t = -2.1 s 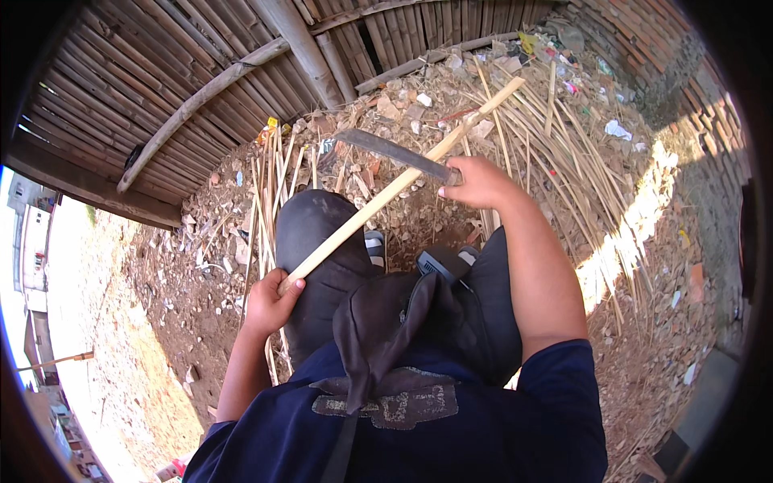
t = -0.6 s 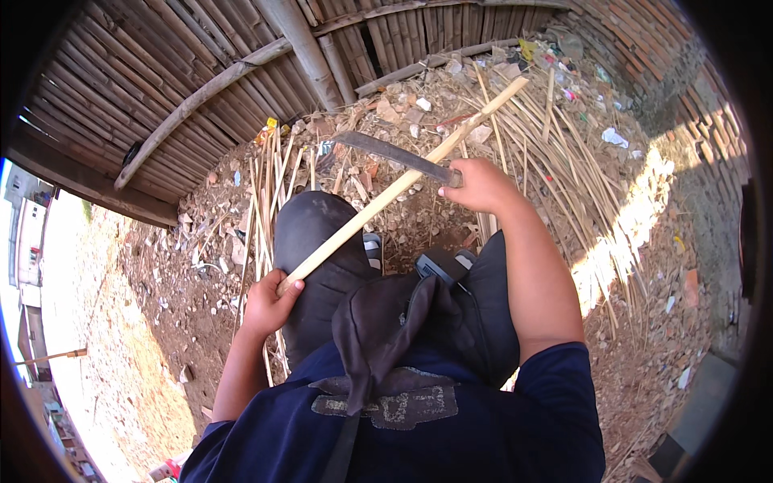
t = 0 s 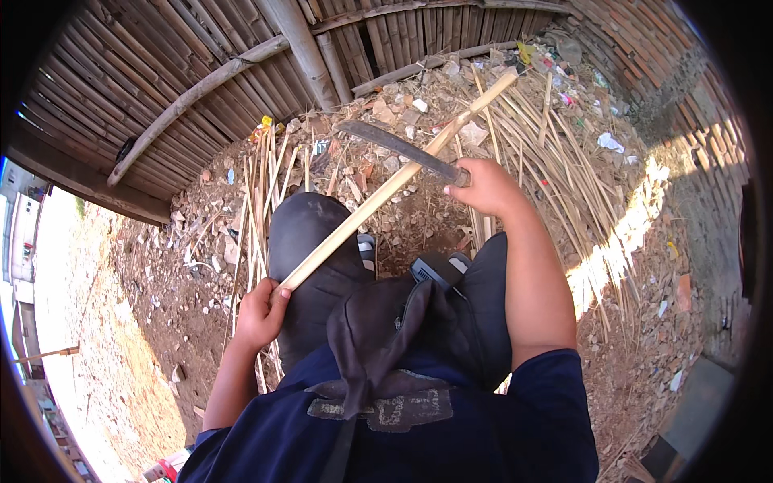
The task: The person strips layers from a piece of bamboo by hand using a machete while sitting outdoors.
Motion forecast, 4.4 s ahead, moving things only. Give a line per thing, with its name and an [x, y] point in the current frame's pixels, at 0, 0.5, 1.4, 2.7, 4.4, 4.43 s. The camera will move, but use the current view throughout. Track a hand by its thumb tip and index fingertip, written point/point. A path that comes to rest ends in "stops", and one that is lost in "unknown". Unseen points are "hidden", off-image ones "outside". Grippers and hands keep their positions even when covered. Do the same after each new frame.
machete: [409, 150] [405, 152] [394, 163] [394, 162] [364, 188] [363, 186]
long bamboo strip: [390, 186] [381, 178] [383, 179] [383, 177] [386, 173] [389, 168]
right hand: [449, 193]/[458, 178] [448, 193]/[461, 182] [439, 199]/[449, 183] [439, 201]/[447, 184] [408, 210]/[421, 192] [408, 212]/[422, 196]

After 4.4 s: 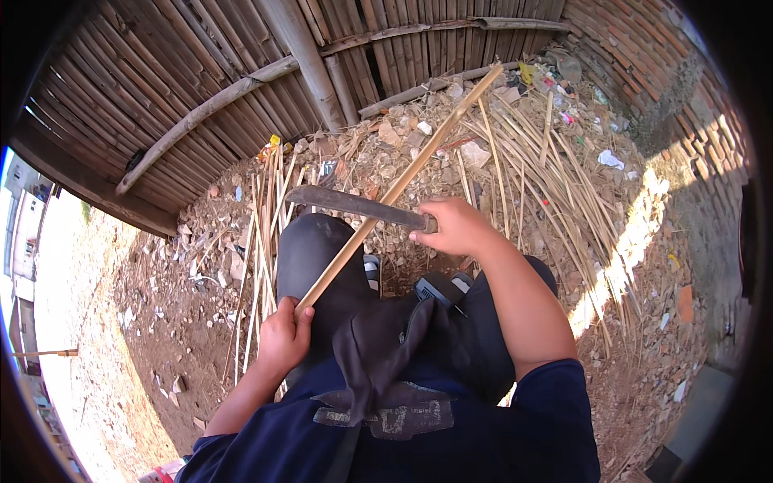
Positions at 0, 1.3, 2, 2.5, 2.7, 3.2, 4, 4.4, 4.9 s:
machete: [368, 208] [421, 131] [367, 219] [407, 213] [523, 151] [465, 171] [380, 213] [373, 215] [389, 228]
long bamboo strip: [394, 191] [404, 47] [338, 189] [328, 217] [341, 215] [331, 240] [333, 237] [345, 231] [354, 235]
left hand: [309, 308]/[297, 307] [434, 245]/[428, 230] [308, 199]/[314, 151] [293, 214]/[296, 207] [292, 231]/[286, 219] [292, 269]/[290, 262] [295, 275]/[290, 270] [297, 273]/[286, 271] [314, 269]/[300, 265]
right hand: [412, 234]/[425, 218] [449, 200]/[458, 180] [423, 251]/[415, 225] [469, 240]/[466, 215] [532, 210]/[548, 190] [504, 220]/[520, 207] [429, 253]/[433, 226] [425, 251]/[429, 229] [438, 257]/[444, 237]

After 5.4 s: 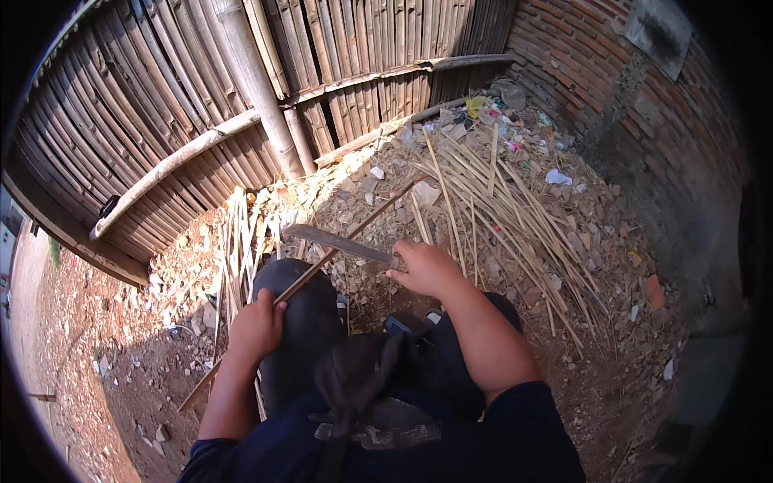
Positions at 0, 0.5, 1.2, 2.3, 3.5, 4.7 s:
machete: [348, 246] [346, 242] [329, 258] [342, 257] [342, 258] [359, 237]
right hand: [390, 273]/[400, 254] [390, 270]/[399, 258] [384, 283]/[389, 269] [384, 287]/[389, 267] [386, 290]/[387, 273] [396, 277]/[399, 258]

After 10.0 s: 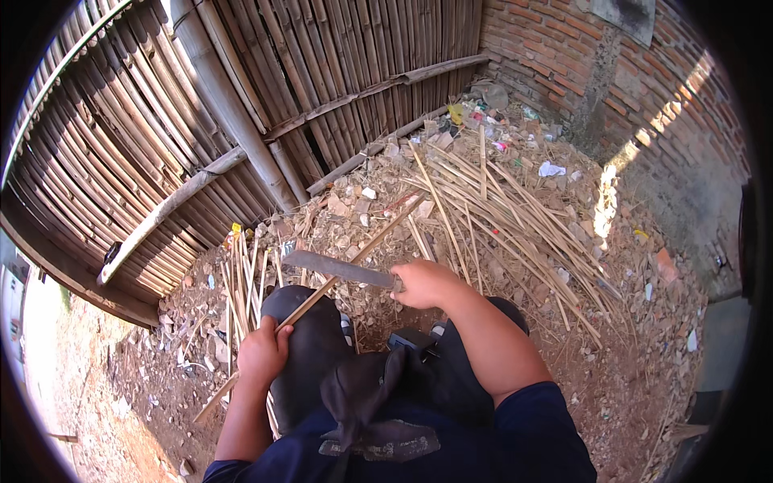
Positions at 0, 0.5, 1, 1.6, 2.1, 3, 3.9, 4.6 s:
machete: [347, 270] [345, 272] [347, 282] [344, 266] [347, 260] [363, 248] [344, 274] [347, 266]
right hand: [396, 296]/[397, 280] [396, 295]/[395, 277] [395, 300]/[399, 280] [399, 288]/[398, 273] [399, 285]/[402, 272] [407, 278]/[411, 265] [394, 295]/[395, 279] [397, 289]/[400, 275]

